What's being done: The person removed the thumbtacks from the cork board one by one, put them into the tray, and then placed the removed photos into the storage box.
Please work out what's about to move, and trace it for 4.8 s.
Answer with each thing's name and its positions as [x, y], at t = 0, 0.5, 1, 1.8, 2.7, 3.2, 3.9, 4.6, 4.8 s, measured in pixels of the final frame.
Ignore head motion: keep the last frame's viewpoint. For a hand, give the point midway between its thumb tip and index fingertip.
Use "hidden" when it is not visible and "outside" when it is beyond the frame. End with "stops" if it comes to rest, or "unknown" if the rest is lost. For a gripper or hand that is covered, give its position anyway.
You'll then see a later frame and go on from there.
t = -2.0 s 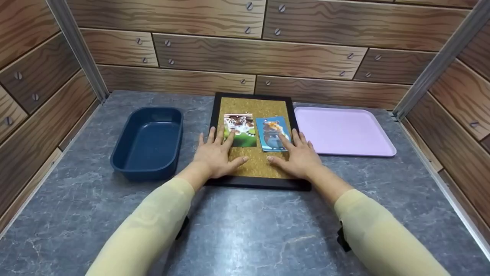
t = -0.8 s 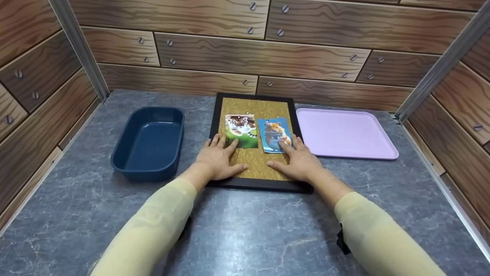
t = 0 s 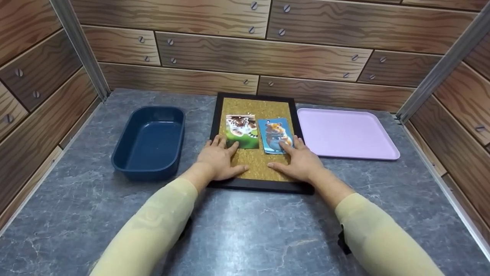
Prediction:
black-framed cork board: [258, 140] [258, 143] [258, 145] [259, 150] [259, 156] [258, 159] [258, 163] stops
blue hamster photo: [276, 136] [276, 139] [277, 141] [277, 145] [278, 151] [278, 155] [278, 158] stops
small silver thumbtack: [268, 122] [268, 124] [268, 126] [269, 130] [270, 135] [270, 139] [269, 141] stops

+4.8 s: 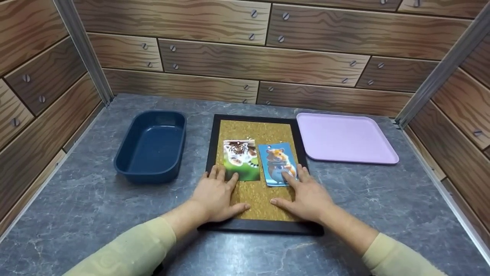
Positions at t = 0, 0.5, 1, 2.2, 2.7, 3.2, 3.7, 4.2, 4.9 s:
left hand: [251, 190] [250, 190] [252, 189] [275, 193] [274, 194] unknown

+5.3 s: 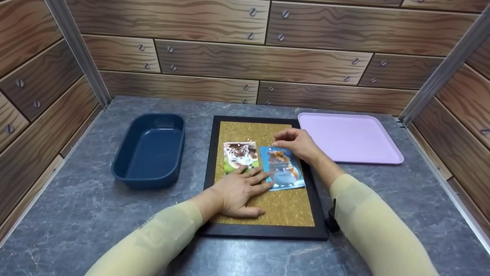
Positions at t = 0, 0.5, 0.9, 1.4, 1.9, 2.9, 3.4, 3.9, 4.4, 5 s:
right hand: [280, 144] [278, 150] stops

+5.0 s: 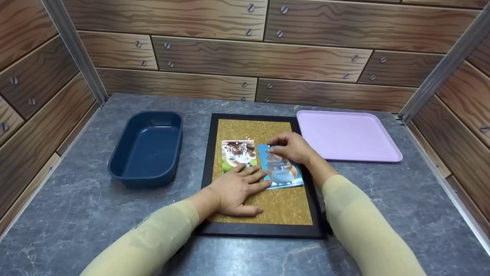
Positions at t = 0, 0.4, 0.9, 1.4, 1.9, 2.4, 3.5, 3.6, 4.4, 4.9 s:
small silver thumbtack: [269, 146] [268, 147] [269, 147] [269, 147] [269, 146] [270, 146] [273, 138] [273, 138] [289, 124] [307, 120]
right hand: [274, 151] [275, 150] [276, 150] [276, 150] [276, 150] [278, 150] [282, 142] [282, 141] [296, 129] [313, 125]

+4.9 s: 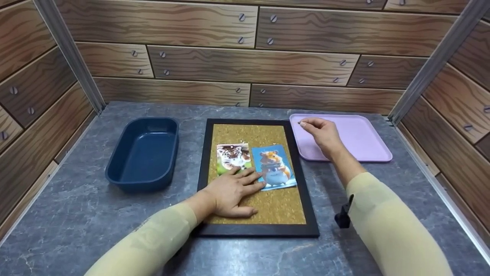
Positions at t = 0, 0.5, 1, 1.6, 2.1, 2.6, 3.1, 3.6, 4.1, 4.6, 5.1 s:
small silver thumbtack: [299, 123] [312, 126] [319, 133] [320, 140] [319, 143] [318, 147] [317, 148] stops
right hand: [305, 127] [319, 131] [325, 137] [327, 143] [325, 146] [325, 148] [323, 150] [323, 151] [323, 150] [325, 146] [326, 142]

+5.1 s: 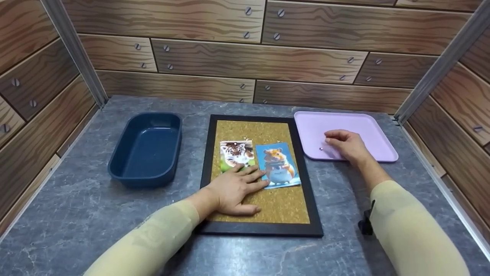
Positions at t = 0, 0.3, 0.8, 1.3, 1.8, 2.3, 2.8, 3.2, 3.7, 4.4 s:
right hand: [331, 141] [327, 136] [311, 133] [296, 137] [290, 141] [290, 144] [288, 147] [288, 148] [289, 146] [288, 141]

